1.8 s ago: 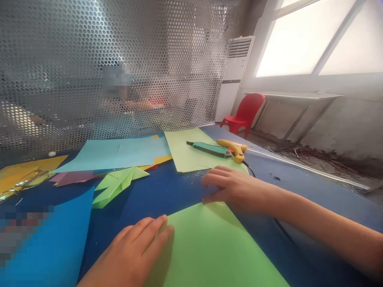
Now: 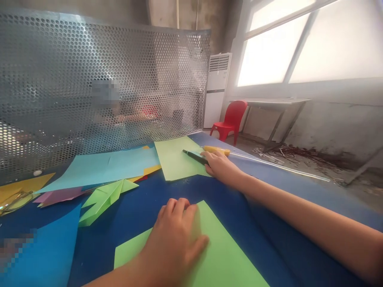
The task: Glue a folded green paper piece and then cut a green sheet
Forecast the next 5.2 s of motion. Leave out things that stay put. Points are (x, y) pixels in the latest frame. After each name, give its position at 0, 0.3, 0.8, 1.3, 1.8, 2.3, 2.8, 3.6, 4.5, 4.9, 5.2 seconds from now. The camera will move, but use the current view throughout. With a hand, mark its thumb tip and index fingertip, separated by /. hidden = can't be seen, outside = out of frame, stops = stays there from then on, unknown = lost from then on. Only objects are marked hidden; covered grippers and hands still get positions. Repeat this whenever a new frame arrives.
bright green folded paper sheet: (191, 255) (186, 255) (190, 254) (164, 237) (141, 222) (142, 234) (144, 233) (145, 236) (145, 232) (137, 227) (109, 227)
teal and black utility knife: (200, 159) (201, 160) (200, 159) (207, 154) (207, 157) (201, 157) (200, 157) (209, 155) (208, 159) (202, 170) (202, 171)
pale green paper sheet: (181, 159) (181, 159) (176, 169) (164, 167) stops
left hand: (203, 237)/(198, 210) (198, 242)/(197, 218) (181, 232)/(187, 210) unknown
right hand: (199, 165)/(199, 157) (198, 164)/(199, 155) (200, 164)/(201, 157) (200, 158)/(200, 154) (201, 157)/(199, 156) (200, 157)/(197, 156) (199, 156)/(196, 155) (204, 151)/(205, 152) (203, 157)/(204, 159) (198, 166)/(210, 175) (197, 165)/(209, 177)

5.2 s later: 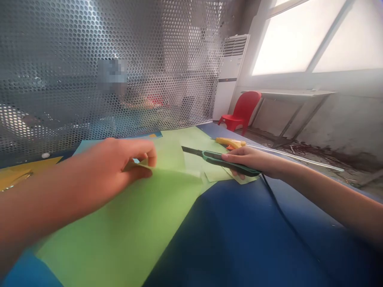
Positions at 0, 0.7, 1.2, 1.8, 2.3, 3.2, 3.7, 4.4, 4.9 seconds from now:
bright green folded paper sheet: (123, 219) (135, 207) (138, 209) (146, 214) (147, 214) (143, 212) (146, 211) stops
teal and black utility knife: (226, 162) (224, 161) (223, 169) (217, 179) (212, 181) (212, 180) (217, 183) stops
left hand: (154, 172)/(144, 170) (151, 176)/(145, 176) (155, 176)/(150, 177) (171, 175)/(170, 160) (179, 193)/(183, 177) (181, 195)/(188, 176) (188, 199)/(197, 186) (184, 196)/(199, 187) (184, 197)/(198, 186)
right hand: (216, 155)/(228, 169) (216, 157)/(228, 169) (215, 169)/(229, 176) (215, 174)/(211, 179) (209, 196)/(198, 180) (214, 181)/(208, 184) (209, 188)/(211, 182) (213, 183)/(212, 183) (211, 186)/(213, 184)

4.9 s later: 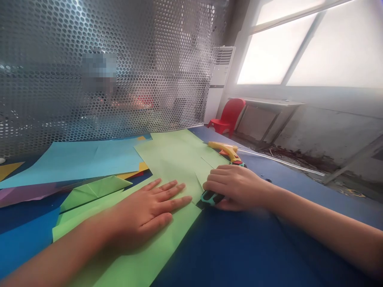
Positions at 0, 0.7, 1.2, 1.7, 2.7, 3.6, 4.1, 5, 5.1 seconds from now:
teal and black utility knife: (214, 195) (215, 195) (218, 194) (219, 191) (220, 192) (222, 187) stops
left hand: (176, 215)/(192, 199) (184, 228)/(193, 199) (184, 237)/(194, 201) (184, 238)/(194, 200) (185, 244)/(193, 201) unknown
right hand: (207, 200)/(208, 195) (208, 202)/(207, 193) (208, 199)/(207, 193) (209, 198)/(209, 193) (209, 202)/(209, 193) (215, 201)/(208, 190) (218, 203)/(207, 190) (221, 203)/(207, 189) (221, 202)/(208, 189)

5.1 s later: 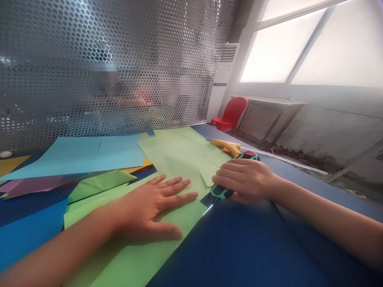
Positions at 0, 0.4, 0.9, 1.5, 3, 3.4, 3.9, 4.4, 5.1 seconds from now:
teal and black utility knife: (229, 183) (225, 187) (224, 190) (225, 190) (229, 189) (232, 181) (230, 169) (229, 165) (225, 174)
right hand: (228, 196)/(213, 184) (222, 199)/(212, 187) (220, 203)/(209, 189) (221, 202)/(210, 190) (232, 208)/(212, 193) (224, 183)/(215, 180) (216, 172)/(219, 166) (215, 169)/(219, 163) (211, 178)/(215, 173)

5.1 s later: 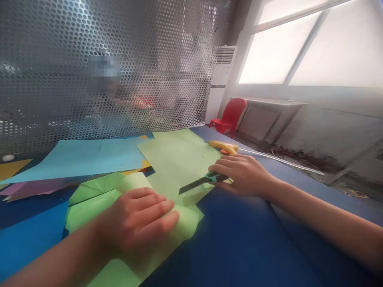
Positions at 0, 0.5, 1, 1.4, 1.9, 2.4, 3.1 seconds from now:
bright green folded paper sheet: (133, 235) (137, 225) (132, 233) (133, 230) (136, 236) (136, 244) (136, 246)
teal and black utility knife: (221, 175) (212, 194) (215, 197) (210, 191) (209, 195) (209, 199) (208, 202)
left hand: (175, 225)/(176, 220) (177, 227)/(174, 219) (194, 248)/(202, 202) (201, 244)/(200, 191) (193, 235)/(192, 190) outside/(191, 201) outside/(185, 195)
right hand: (208, 179)/(212, 174) (203, 209)/(195, 191) (200, 218)/(201, 207) (202, 205)/(195, 194) (201, 210)/(194, 196) (201, 213)/(195, 198) (202, 219)/(198, 202)

